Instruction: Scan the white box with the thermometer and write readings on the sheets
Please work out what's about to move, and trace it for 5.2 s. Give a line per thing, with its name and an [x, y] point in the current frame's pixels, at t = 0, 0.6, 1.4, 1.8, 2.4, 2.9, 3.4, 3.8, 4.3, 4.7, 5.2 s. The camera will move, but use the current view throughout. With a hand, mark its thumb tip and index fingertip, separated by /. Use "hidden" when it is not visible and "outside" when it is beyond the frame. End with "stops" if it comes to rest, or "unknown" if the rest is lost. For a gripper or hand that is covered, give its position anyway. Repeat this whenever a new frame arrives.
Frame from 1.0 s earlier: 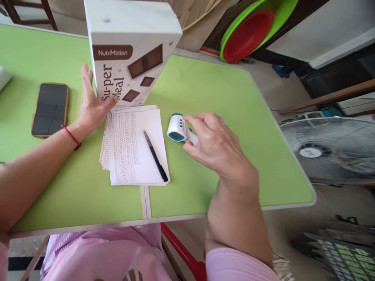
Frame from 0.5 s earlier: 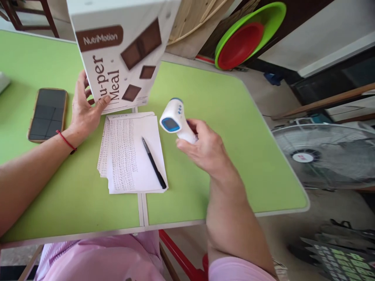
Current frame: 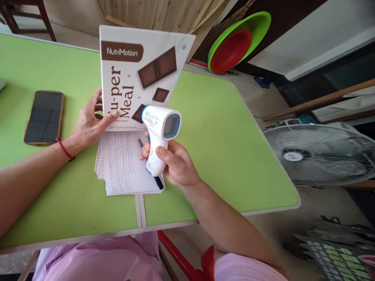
white Super Meal box: [138, 80] [142, 78] [142, 79] [142, 81] [120, 64] [129, 69] stops
white and blue infrared thermometer: [159, 136] [153, 137] [153, 138] [154, 139] [175, 133] [176, 137] [180, 143] stops
black pen: [157, 180] [157, 180] [157, 180] [157, 180] [157, 180] [157, 180] [152, 165] [163, 142] [168, 164] [165, 165] [174, 176]
left hand: [121, 117]/[115, 96] [121, 123]/[116, 96] [121, 121]/[116, 98] [122, 123]/[118, 101] [107, 108]/[93, 78] [109, 105]/[98, 94] [130, 171]/[123, 146] [124, 168]/[122, 141] stops
right hand: [155, 149]/[146, 141] [146, 150]/[145, 146] [147, 150]/[145, 148] [147, 152]/[146, 148] [172, 144]/[172, 131] [177, 146]/[175, 138] [151, 164]/[158, 162] [161, 152]/[155, 137] [143, 154]/[143, 151] [136, 161]/[140, 159] [142, 169]/[145, 165]

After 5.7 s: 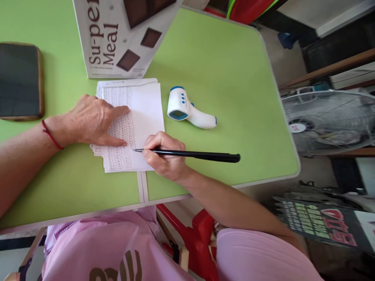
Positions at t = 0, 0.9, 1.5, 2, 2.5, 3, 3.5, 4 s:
black pen: [186, 154] [182, 160] [183, 159] [186, 157] [189, 155] [188, 156] [189, 155] [185, 148]
right hand: [142, 153]/[150, 157] [141, 155]/[148, 160] [141, 154]/[149, 160] [142, 152]/[152, 159] [146, 151]/[154, 158] [145, 152]/[154, 158] [146, 151]/[155, 158] [158, 131]/[154, 127]

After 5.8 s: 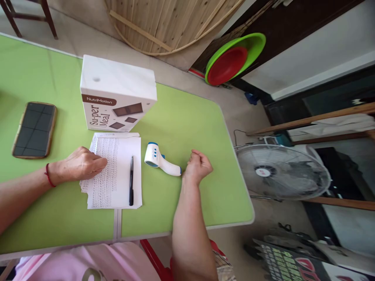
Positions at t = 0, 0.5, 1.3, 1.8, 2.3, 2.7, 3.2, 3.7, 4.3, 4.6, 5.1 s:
left hand: [97, 161]/[93, 173] [99, 164]/[93, 177] [102, 169]/[100, 181] [101, 167]/[101, 179] [99, 164]/[98, 174] [97, 161]/[96, 170] [96, 161]/[95, 169] [97, 162]/[95, 169] [97, 163]/[95, 169] [97, 163]/[95, 169] [91, 124]/[73, 105]
right hand: [193, 156]/[191, 152] [192, 157]/[190, 154] [190, 157]/[188, 152] [189, 156]/[187, 152] [189, 152]/[185, 151] [189, 154]/[187, 151] [190, 154]/[186, 152] [187, 155]/[185, 152] [187, 155]/[184, 152] [187, 155]/[184, 151] [178, 152]/[180, 148]

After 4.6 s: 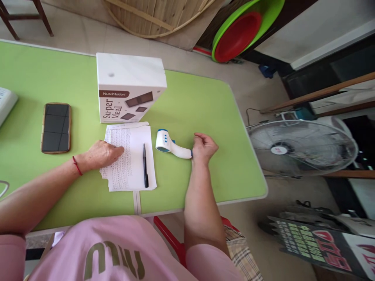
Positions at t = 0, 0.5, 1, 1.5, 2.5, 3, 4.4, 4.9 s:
white Super Meal box: [129, 91] [129, 91] [129, 93] [131, 100] [139, 108] [137, 107] [126, 97] [126, 97]
white and blue infrared thermometer: [171, 146] [171, 146] [167, 143] [164, 148] [152, 151] [150, 150] [166, 143] [166, 143]
black pen: [145, 165] [145, 165] [145, 165] [145, 165] [145, 165] [145, 165] [145, 164] [176, 164]
left hand: [113, 152]/[112, 158] [105, 116]/[87, 101] [116, 122]/[103, 98] [115, 124]/[108, 111] [123, 131]/[113, 118] [124, 137]/[113, 114] [130, 161]/[124, 147] [125, 163]/[125, 142]
right hand: [197, 138]/[194, 134] [189, 135]/[190, 131] [168, 154]/[167, 142] [155, 162]/[150, 154] [146, 162]/[144, 159] [143, 161]/[143, 158] [143, 163]/[148, 159] [163, 169]/[169, 156]

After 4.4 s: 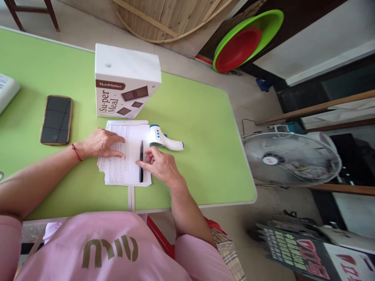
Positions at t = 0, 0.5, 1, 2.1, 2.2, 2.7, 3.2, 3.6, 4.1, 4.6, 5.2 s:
black pen: [141, 162] [173, 160] [162, 183] [156, 184] [157, 183] [156, 183] [157, 183] [160, 182] [160, 182] [160, 182] [142, 169]
left hand: [127, 158]/[122, 144] [122, 160]/[124, 139] [124, 166]/[124, 140] [124, 166]/[125, 139] [125, 166]/[125, 138] [125, 165]/[126, 138] [126, 165]/[126, 138] [125, 165]/[126, 139] [127, 165]/[126, 138] [125, 166]/[126, 139] [107, 112]/[86, 85]
right hand: [140, 161]/[144, 158] [159, 165]/[165, 153] [139, 171]/[141, 172] [134, 173]/[137, 176] [135, 172]/[138, 175] [135, 173]/[137, 176] [135, 173]/[139, 176] [138, 172]/[141, 175] [139, 172]/[141, 175] [139, 172]/[141, 175] [150, 157]/[138, 148]

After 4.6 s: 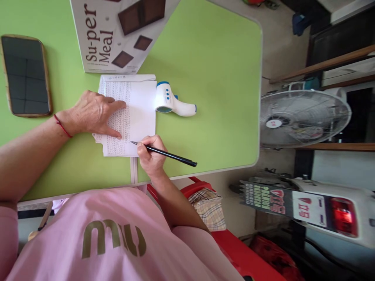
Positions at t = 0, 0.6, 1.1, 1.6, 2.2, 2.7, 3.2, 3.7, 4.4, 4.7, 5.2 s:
white Super Meal box: [121, 30] [121, 30] [119, 8] [125, 19] [133, 32] [129, 31] [130, 30] [131, 30] [131, 32] [128, 29] [115, 16]
white and blue infrared thermometer: [173, 102] [173, 102] [173, 102] [173, 102] [170, 96] [143, 109] [140, 107] [140, 108] [140, 109] [143, 107] [179, 84]
black pen: [164, 153] [142, 140] [150, 153] stops
left hand: [122, 138]/[121, 105] [90, 59]/[47, 7] [93, 63]/[70, 19] unknown
right hand: [139, 144]/[142, 148] [152, 125]/[138, 115] [132, 76]/[155, 30] [164, 94]/[184, 29] [168, 109]/[173, 94] [126, 125]/[128, 116] [124, 120]/[130, 119] [126, 119]/[128, 116] [124, 119]/[129, 118] [129, 119]/[134, 118] [168, 105]/[176, 85]

